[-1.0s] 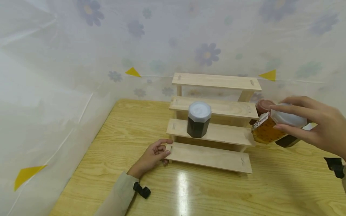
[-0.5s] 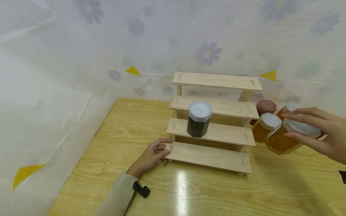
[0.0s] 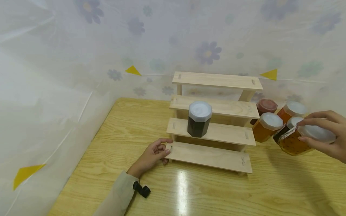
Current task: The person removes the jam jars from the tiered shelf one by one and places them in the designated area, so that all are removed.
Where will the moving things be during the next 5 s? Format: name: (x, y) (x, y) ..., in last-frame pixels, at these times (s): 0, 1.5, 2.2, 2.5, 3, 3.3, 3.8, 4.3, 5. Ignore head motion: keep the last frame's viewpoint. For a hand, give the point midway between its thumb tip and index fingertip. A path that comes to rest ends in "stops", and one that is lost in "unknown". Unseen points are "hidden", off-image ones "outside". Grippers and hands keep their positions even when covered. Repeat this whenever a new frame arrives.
amber jam jar with white lid: (304, 138) (297, 150) (296, 151) (297, 152) (299, 151) (308, 150) stops
right hand: (305, 131) (294, 145) (296, 142) (296, 142) (294, 143) (291, 140) (284, 117) (261, 106) (219, 111)

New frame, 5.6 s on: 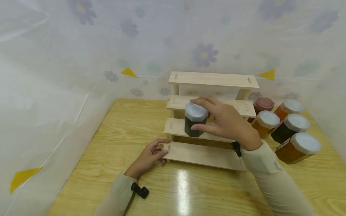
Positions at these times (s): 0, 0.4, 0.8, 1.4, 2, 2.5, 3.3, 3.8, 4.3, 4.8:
dark jam jar with white lid: (196, 119) (195, 119) (195, 119) (195, 119) (202, 118) (215, 116) (242, 118) (256, 121) (266, 122) (273, 126)
right hand: (193, 116) (189, 114) (187, 114) (187, 113) (195, 112) (206, 110) (237, 112) (250, 113) (261, 113) (270, 117)

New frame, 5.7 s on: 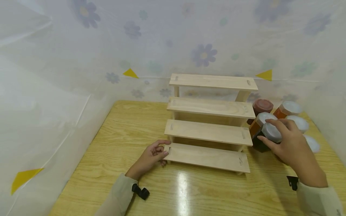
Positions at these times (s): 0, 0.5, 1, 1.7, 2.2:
dark jam jar with white lid: (267, 137) (266, 140) (266, 142) (265, 144) (267, 145)
right hand: (265, 130) (264, 133) (264, 135) (261, 136) (266, 138)

